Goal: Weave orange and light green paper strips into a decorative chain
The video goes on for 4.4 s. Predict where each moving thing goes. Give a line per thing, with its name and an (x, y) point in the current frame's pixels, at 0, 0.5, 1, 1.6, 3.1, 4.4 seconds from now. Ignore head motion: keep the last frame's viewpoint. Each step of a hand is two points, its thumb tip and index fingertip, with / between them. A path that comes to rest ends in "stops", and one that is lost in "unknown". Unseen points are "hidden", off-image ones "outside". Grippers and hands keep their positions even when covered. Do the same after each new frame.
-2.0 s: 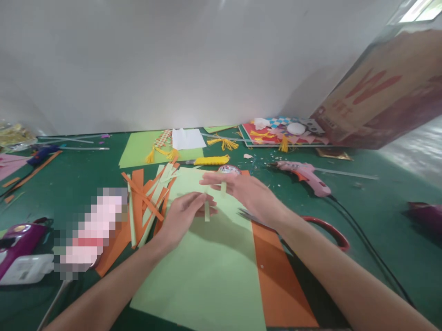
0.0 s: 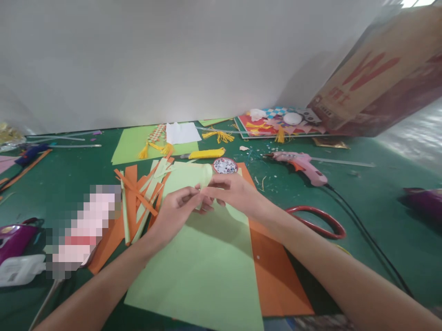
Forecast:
left hand: (206, 193)/(209, 202) (208, 196)/(210, 202) (209, 197)/(208, 204) (207, 191)/(214, 199) (212, 196)/(215, 204) (212, 202)/(213, 211)

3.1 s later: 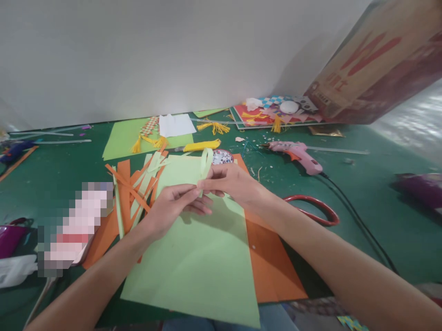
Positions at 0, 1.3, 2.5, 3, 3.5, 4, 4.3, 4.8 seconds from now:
light green paper strip: (205, 168) (205, 170) (207, 184) (207, 183) (208, 182) (209, 181) (206, 178) (204, 177)
left hand: (205, 189)/(209, 198) (205, 195)/(207, 204) (209, 200)/(207, 212) (209, 199)/(207, 212) (209, 200)/(207, 213) (209, 201)/(207, 213) (208, 199)/(204, 210) (200, 187)/(208, 206)
right hand: (193, 187)/(208, 190) (193, 186)/(209, 190) (204, 168)/(223, 176) (208, 164)/(221, 175) (211, 161)/(211, 169) (213, 156)/(213, 168) (199, 171)/(208, 183) (197, 181)/(212, 191)

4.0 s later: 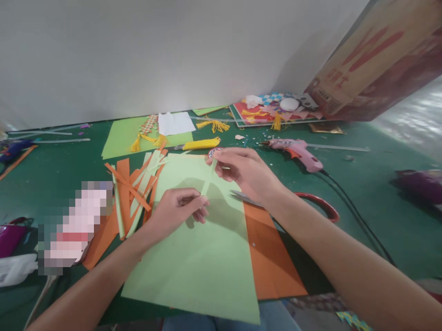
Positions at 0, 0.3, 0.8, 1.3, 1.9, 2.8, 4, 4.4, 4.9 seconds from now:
light green paper strip: (209, 179) (206, 176) (204, 175) (205, 166) (207, 166) (208, 165) (205, 179) stops
left hand: (209, 199)/(207, 211) (207, 197)/(204, 208) (200, 185)/(207, 204) (204, 192)/(207, 205) (208, 196)/(210, 211) (203, 191)/(207, 202) (206, 195)/(206, 208) stops
right hand: (212, 153)/(213, 165) (198, 169)/(207, 181) (196, 179)/(212, 188) (196, 182)/(209, 190) (197, 180)/(214, 188) (196, 180)/(210, 189) (204, 167)/(220, 179) (209, 159)/(209, 171) (214, 155)/(212, 168)

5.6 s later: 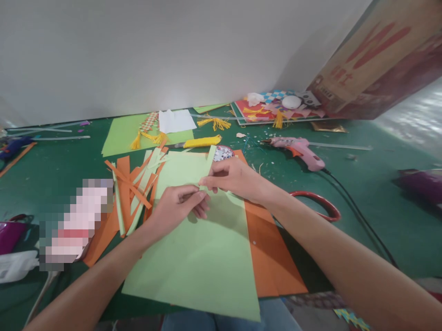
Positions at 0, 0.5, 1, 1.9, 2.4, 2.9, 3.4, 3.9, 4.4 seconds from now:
light green paper strip: (209, 165) (213, 160) (207, 164) (210, 177) (206, 191) (206, 218) stops
light green paper strip: hidden hidden hidden hidden hidden hidden (175, 153) (190, 175) (221, 151)
left hand: (206, 193)/(207, 206) (208, 195)/(208, 207) (206, 189)/(208, 203) (210, 196)/(209, 210) (184, 174)/(186, 181) (159, 168)/(165, 167) (159, 160)/(167, 162) (182, 173)/(186, 174) (194, 184)/(194, 183)
right hand: (198, 182)/(215, 191) (202, 170)/(217, 181) (196, 181)/(211, 190) (214, 152)/(213, 166) (204, 163)/(207, 177) (199, 187)/(194, 183) (198, 182)/(194, 180) (199, 163)/(185, 170) (218, 139)/(208, 150)

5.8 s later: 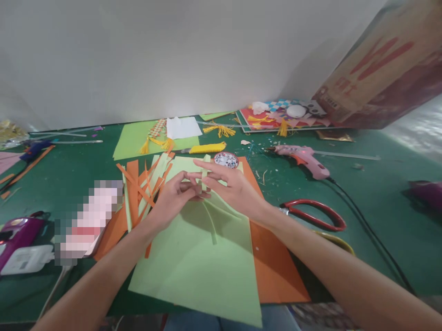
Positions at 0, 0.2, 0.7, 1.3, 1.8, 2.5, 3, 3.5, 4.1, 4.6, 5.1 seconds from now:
light green paper strip: (206, 169) (205, 177) (202, 176) (206, 167) (208, 168) (210, 166) (222, 167) (206, 177) (205, 190) stops
right hand: (203, 178)/(190, 161) (203, 178)/(189, 160) (202, 177)/(192, 157) (200, 182)/(206, 191) (201, 181)/(209, 187) (202, 180)/(210, 186) (201, 182)/(208, 189) (207, 172)/(208, 168) (201, 190)/(211, 197) (200, 194)/(211, 199) (201, 194)/(210, 199)

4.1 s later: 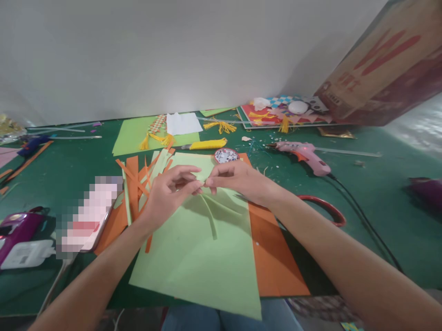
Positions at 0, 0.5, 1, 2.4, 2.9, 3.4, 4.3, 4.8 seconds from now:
left hand: (201, 182)/(201, 174) (203, 186)/(203, 181) (206, 189)/(205, 184) (204, 187)/(203, 189) (202, 185)/(205, 190) (189, 177)/(190, 184) (188, 174)/(189, 183) (196, 178)/(196, 191)

